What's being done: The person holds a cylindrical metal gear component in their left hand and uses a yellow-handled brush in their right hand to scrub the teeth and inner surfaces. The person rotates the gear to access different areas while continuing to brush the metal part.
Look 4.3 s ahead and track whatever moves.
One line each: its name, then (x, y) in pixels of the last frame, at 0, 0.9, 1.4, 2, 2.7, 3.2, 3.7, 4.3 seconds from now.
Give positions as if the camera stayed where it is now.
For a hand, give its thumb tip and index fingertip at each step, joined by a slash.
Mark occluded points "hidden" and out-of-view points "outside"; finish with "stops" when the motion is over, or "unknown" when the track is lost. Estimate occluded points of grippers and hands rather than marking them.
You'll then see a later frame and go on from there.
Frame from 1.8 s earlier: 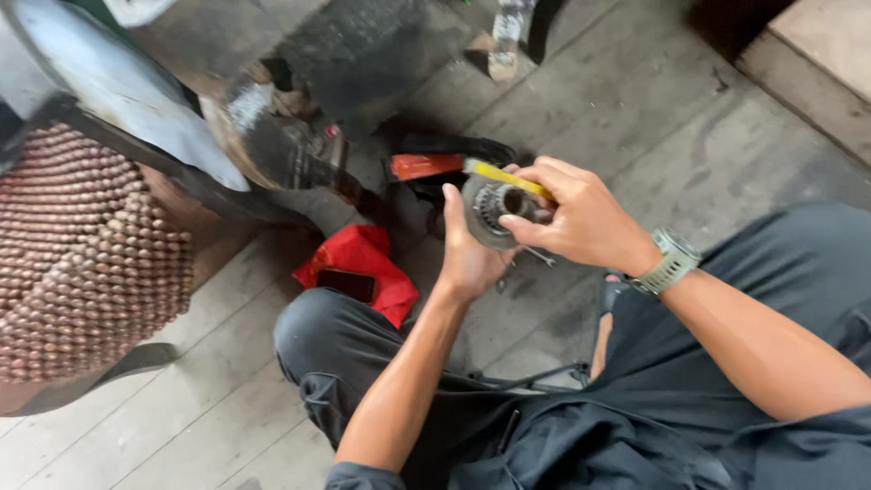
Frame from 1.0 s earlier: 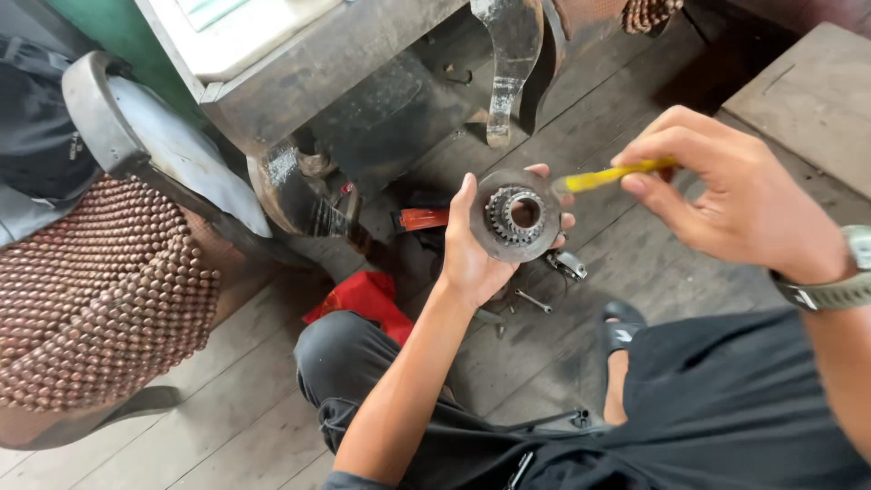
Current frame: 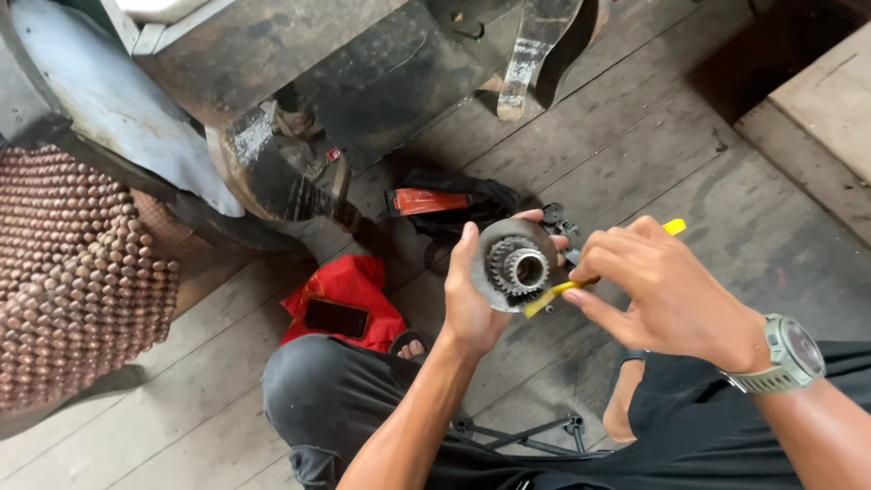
metal gear with round flange: (516, 265) (524, 269) (517, 276) (504, 264) (497, 262) (495, 267) (513, 269) (511, 268)
yellow-handled brush: (604, 267) (625, 257) (608, 276) (600, 272) (590, 292) (656, 266) (632, 287) (615, 277)
left hand: (470, 222)/(542, 217) (478, 230)/(545, 220) (466, 243)/(530, 231) (450, 254)/(486, 217) (450, 273)/(466, 219) (441, 262)/(471, 218) (457, 261)/(495, 214) (456, 262)/(482, 226)
right hand: (566, 298)/(580, 288) (585, 288)/(602, 278) (568, 304)/(588, 296) (570, 281)/(584, 277) (563, 291)/(583, 300) (623, 273)/(632, 271) (597, 299)/(613, 295) (580, 291)/(593, 287)

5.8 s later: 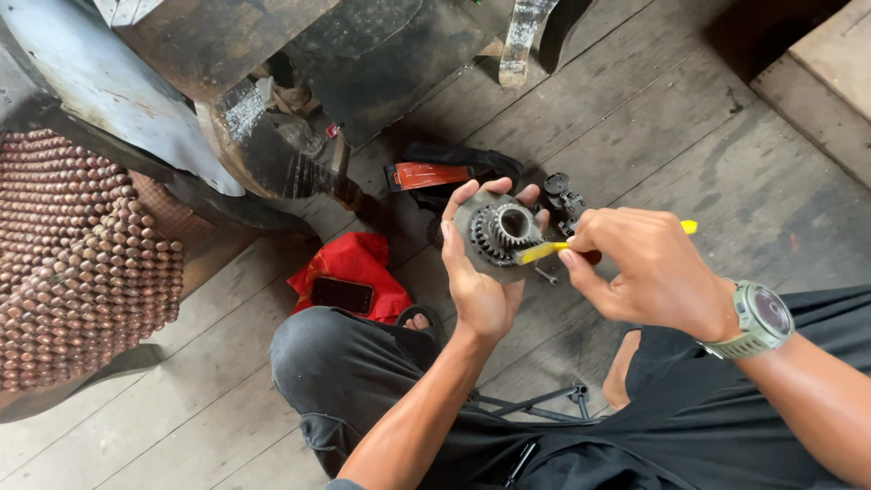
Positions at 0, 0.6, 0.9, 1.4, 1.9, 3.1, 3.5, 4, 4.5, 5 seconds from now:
yellow-handled brush: (606, 241) (605, 245) (615, 246) (663, 234) (612, 256) (602, 255) (650, 247) (634, 257) (618, 255) (599, 261)
left hand: (446, 224)/(476, 191) (447, 236)/(471, 200) (450, 236)/(472, 197) (442, 225)/(486, 185) (460, 226)/(490, 201) (464, 239)/(480, 222) (446, 250)/(467, 212) (431, 229)/(473, 177) (470, 237)/(482, 189) (451, 252)/(474, 211)
right hand: (567, 251)/(583, 255) (564, 257)/(584, 261) (568, 254)/(590, 267) (622, 248)/(640, 243) (574, 271)/(582, 258) (564, 260)/(588, 268) (605, 256)/(616, 249) (600, 268)/(612, 263) (580, 267)/(591, 258) (562, 267)/(579, 276)

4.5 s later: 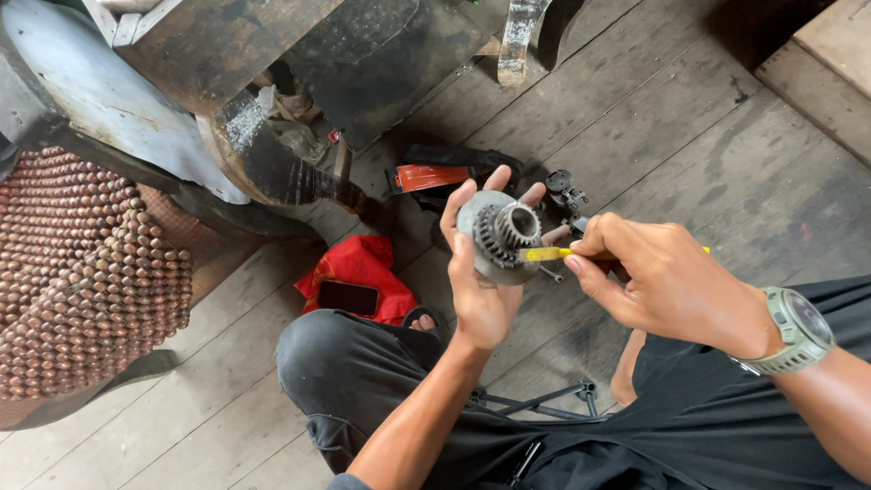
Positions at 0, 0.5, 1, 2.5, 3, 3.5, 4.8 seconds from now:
metal gear with round flange: (502, 235) (489, 239) (496, 242) (531, 246) (512, 240) (502, 237) (493, 228)
yellow-handled brush: (612, 253) (593, 260) (575, 272) (610, 250) (632, 234) (606, 245) (624, 241)
left hand: (461, 240)/(473, 191) (442, 255)/(465, 214) (467, 263)/(473, 223) (455, 207)/(547, 184) (452, 212)/(510, 189) (446, 222)/(489, 195) (437, 216)/(472, 173)
right hand: (575, 266)/(585, 257) (557, 267)/(573, 275) (552, 273)/(569, 272) (557, 267)/(578, 247) (589, 257)/(604, 254) (563, 258)/(580, 262) (580, 254)/(596, 259)

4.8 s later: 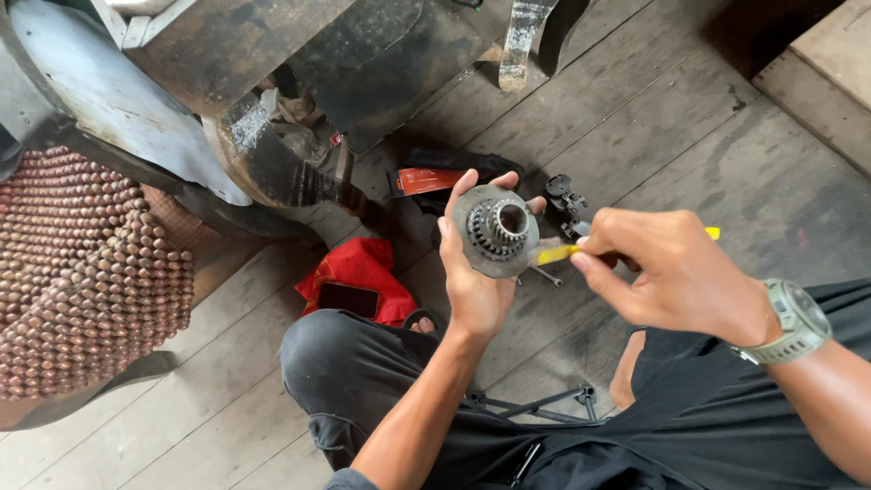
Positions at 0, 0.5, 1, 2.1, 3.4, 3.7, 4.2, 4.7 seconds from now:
yellow-handled brush: (625, 245) (613, 244) (592, 254) (631, 234) (618, 241) (621, 238) stops
left hand: (440, 219)/(475, 176) (451, 220)/(480, 201) (442, 232)/(467, 204) (436, 237)/(459, 205) (452, 220)/(487, 198) (449, 225)/(475, 202) (452, 230)/(479, 202) (433, 215)/(475, 184)
right hand: (581, 258)/(598, 263) (573, 251)/(593, 259) (555, 251)/(569, 261) (567, 240)/(591, 259) (575, 253)/(598, 258) (572, 242)/(593, 257) (566, 255)/(586, 261) (574, 250)/(594, 254)

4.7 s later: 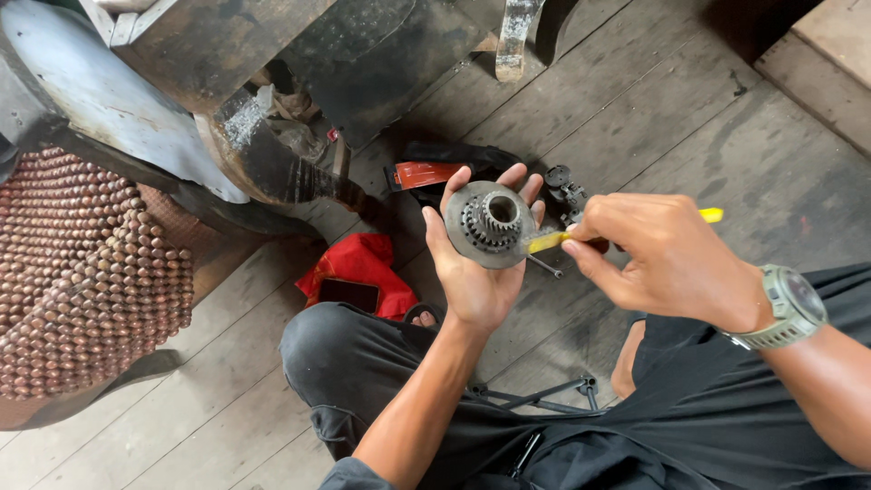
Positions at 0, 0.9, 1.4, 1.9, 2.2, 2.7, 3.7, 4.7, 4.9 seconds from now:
yellow-handled brush: (622, 230) (583, 243) (598, 237) (655, 213) (649, 219) (610, 246) (573, 257) (637, 233) (623, 242)
left hand: (427, 209)/(469, 177) (442, 226)/(463, 186) (447, 227)/(465, 186) (445, 222)/(463, 177) (435, 210)/(476, 163) (445, 219)/(471, 170) (471, 237)/(469, 193) (442, 218)/(481, 158) (450, 216)/(471, 162)
right hand: (570, 242)/(589, 245) (548, 241)/(558, 251) (551, 240)/(563, 255) (604, 225)/(618, 225) (604, 233)/(613, 232) (570, 258)/(575, 251) (551, 255)/(556, 259) (597, 234)/(606, 226) (583, 248)/(593, 238)

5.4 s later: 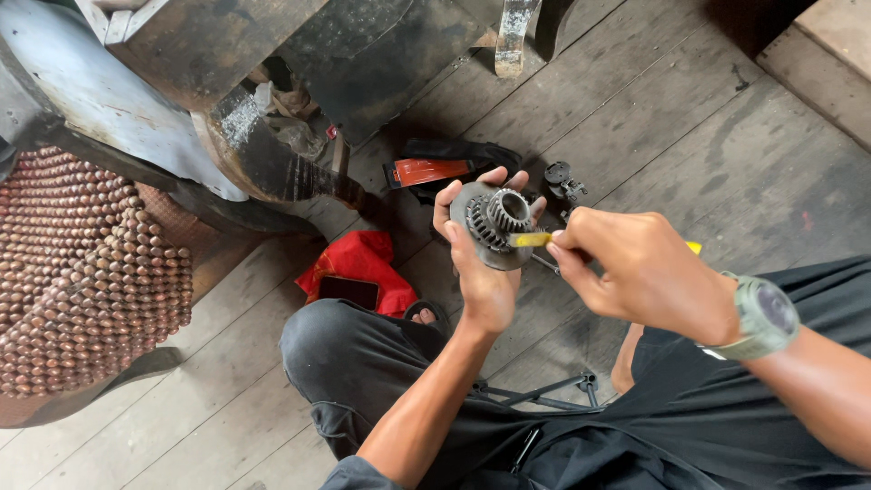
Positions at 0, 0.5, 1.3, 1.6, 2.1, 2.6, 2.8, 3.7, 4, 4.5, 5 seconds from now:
yellow-handled brush: (604, 244) (574, 252) (657, 220) (655, 218) (604, 249) (577, 259) (598, 248) (643, 225) (595, 252) (569, 266) (555, 257)
left hand: (452, 230)/(461, 190) (445, 234)/(454, 193) (436, 215)/(461, 175) (429, 211)/(471, 163) (455, 214)/(470, 164) (451, 227)/(471, 183) (448, 224)/(467, 180) (451, 211)/(478, 159) (449, 220)/(473, 169) (454, 228)/(463, 174) (455, 232)/(462, 179)
right hand: (557, 250)/(582, 256) (546, 249)/(556, 253) (607, 228)/(623, 220) (606, 228)/(618, 219) (569, 257)/(574, 250) (549, 260)/(560, 255) (555, 247)/(565, 259) (604, 240)/(605, 223) (569, 257)/(574, 248) (544, 257)/(567, 281) (537, 257)/(550, 274)

